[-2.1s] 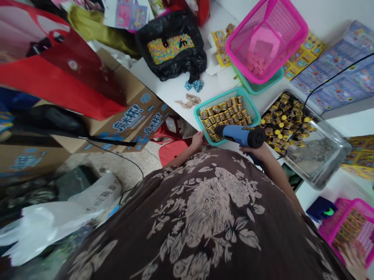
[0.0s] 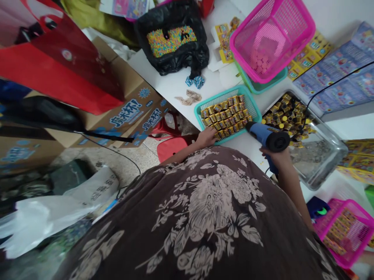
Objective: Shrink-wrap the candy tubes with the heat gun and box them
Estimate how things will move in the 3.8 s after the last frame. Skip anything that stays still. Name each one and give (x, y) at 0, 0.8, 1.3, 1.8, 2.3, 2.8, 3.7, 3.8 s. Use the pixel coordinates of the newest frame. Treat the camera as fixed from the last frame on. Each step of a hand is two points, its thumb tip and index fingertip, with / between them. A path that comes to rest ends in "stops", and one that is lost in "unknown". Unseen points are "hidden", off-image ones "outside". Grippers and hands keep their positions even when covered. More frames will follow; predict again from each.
blue heat gun: (268, 138) (251, 122) (256, 124) (265, 134) (274, 140) (292, 151) (305, 134) (303, 135)
left hand: (215, 139)/(215, 136) (211, 115)/(207, 110) (223, 112)/(220, 105) (232, 108)/(228, 104) (228, 111)/(228, 106) (241, 109)/(239, 104) (234, 114)/(232, 105) (235, 115)/(234, 108)
right hand: (258, 150)/(265, 148) (241, 135)/(248, 135) (244, 134)/(255, 134) (254, 144)/(259, 144) (264, 149)/(270, 149) (279, 156)/(285, 159) (289, 138)/(296, 140) (287, 140)/(293, 141)

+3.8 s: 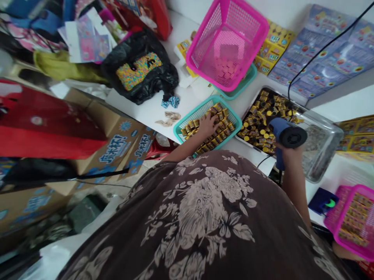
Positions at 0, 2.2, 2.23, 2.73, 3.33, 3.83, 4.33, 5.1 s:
blue heat gun: (285, 133) (283, 159) (284, 159) (249, 130) (249, 131) (273, 147) (265, 142) (252, 134)
left hand: (218, 124)/(215, 117) (257, 109)/(260, 107) (253, 109)/(255, 107) (203, 142)/(193, 133) (214, 135)/(208, 129) (216, 135)/(213, 131) (253, 117)/(250, 111) (219, 109)/(221, 104)
right hand: (270, 141)/(278, 140) (272, 169)/(279, 171) (271, 169)/(277, 169) (238, 144)/(247, 141) (238, 143)/(249, 140) (261, 157)/(266, 157) unknown

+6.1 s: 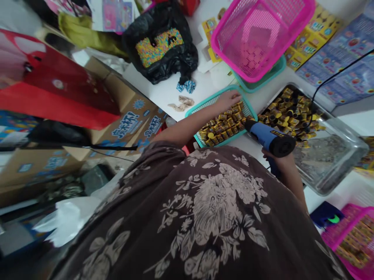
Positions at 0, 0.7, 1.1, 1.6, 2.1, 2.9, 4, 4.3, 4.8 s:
blue heat gun: (269, 138) (238, 111) (263, 125) (304, 149) (299, 147) (291, 143) (314, 146) (315, 153) (274, 145)
left hand: (241, 98)/(240, 99) (220, 143)/(217, 135) (218, 141)/(218, 136) (261, 118)/(260, 116) (247, 127)/(251, 126) (230, 137)/(228, 130) (233, 131)/(234, 127) (270, 106)/(270, 102) (229, 137)/(231, 135)
right hand: (258, 152)/(267, 152) (230, 126)/(239, 121) (252, 138)/(262, 135) (284, 159)/(294, 158) unknown

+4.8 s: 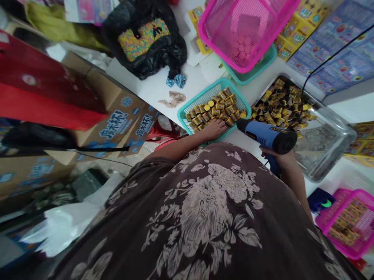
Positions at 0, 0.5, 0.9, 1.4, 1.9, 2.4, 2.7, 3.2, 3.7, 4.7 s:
blue heat gun: (267, 136) (311, 103) (308, 104) (288, 137) (307, 145) (313, 114) (292, 118) (267, 134) (258, 124) (256, 127)
left hand: (223, 131)/(226, 130) (211, 139)/(214, 133) (209, 139)/(211, 135) (223, 131)/(223, 125) (281, 98)/(275, 90) (220, 131)/(226, 125) (215, 134)/(217, 131) unknown
right hand: (257, 150)/(265, 149) (289, 112)/(296, 111) (289, 112)/(294, 109) (271, 148)/(278, 146) (283, 150)/(294, 151) (293, 123)/(302, 121) (277, 130)/(282, 127) (255, 147)/(263, 147) (245, 138)/(254, 138) (244, 139)/(253, 140)

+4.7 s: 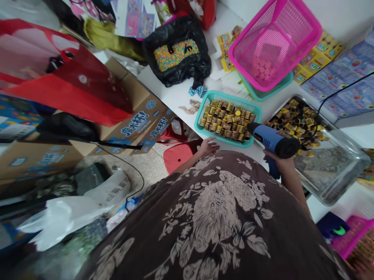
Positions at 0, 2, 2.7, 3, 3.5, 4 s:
blue heat gun: (273, 141) (274, 139) (273, 140) (280, 143) (276, 139) (272, 141)
left hand: (216, 138)/(213, 136) (217, 126)/(213, 121) (214, 130)/(213, 126) (209, 136)/(210, 130) (215, 132)/(213, 128) (215, 141)/(215, 137)

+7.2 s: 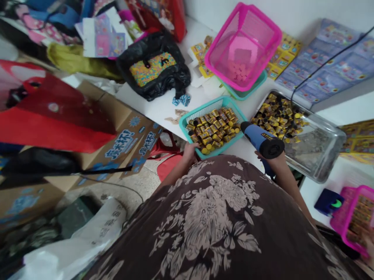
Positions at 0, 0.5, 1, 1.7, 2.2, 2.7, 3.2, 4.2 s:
blue heat gun: hidden (358, 164) (335, 154) (311, 144) (314, 139) (306, 126) (307, 128) (308, 131)
teal basket of candy tubes: (213, 127) (235, 125) (272, 103) (262, 100) (267, 91) (259, 101) (261, 97) (261, 95)
left hand: (200, 145)/(197, 138) (212, 134)/(212, 126) (250, 101)/(243, 94) (246, 99)/(233, 92) (255, 94)/(242, 84) (245, 103)/(234, 94) (249, 100)/(235, 89) (251, 97)/(238, 84)

